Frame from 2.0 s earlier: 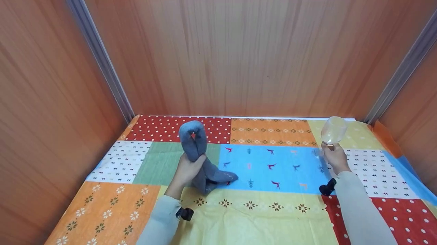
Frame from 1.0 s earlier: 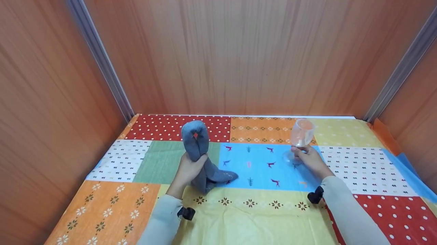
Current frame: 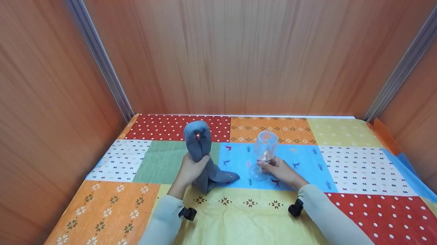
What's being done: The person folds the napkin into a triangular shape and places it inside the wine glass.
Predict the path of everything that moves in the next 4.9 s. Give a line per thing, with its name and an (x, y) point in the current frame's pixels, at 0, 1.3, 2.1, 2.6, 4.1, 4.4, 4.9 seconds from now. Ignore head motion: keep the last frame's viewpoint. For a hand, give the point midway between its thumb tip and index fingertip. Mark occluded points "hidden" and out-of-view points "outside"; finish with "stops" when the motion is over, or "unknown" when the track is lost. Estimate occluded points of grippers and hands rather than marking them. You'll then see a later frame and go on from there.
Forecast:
grey-blue cloth napkin: (202, 154) (208, 153) (223, 153) (235, 163) (239, 145) (237, 140) (234, 139)
left hand: (203, 152) (210, 151) (225, 156) (239, 164) (259, 171) (261, 159) (248, 143)
right hand: (256, 162) (269, 154) (270, 137) (248, 160) (264, 140) (267, 137) (262, 139)

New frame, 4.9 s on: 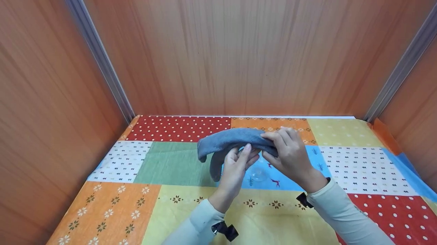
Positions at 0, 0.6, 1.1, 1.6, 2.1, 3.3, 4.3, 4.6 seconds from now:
grey-blue cloth napkin: (234, 140) (231, 127) (231, 120) (234, 116) (236, 117) (241, 122) (241, 121) (245, 122)
left hand: (248, 144) (248, 133) (253, 127) (258, 125) (260, 126) (259, 137) stops
right hand: (261, 140) (259, 134) (264, 129) (266, 125) (267, 129) (266, 140) (262, 125) (267, 129)

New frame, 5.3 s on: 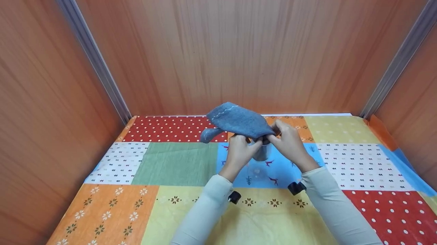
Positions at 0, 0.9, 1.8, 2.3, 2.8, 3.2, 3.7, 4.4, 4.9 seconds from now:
grey-blue cloth napkin: (243, 124) (259, 126) (258, 137) stops
left hand: (256, 138) (251, 132) (248, 137) (246, 141) (246, 141) (246, 137) (244, 137) (244, 137) (236, 140)
right hand: (265, 133) (271, 134) (273, 139) (274, 140) (275, 148) (275, 137) (271, 133) (274, 137) (280, 139)

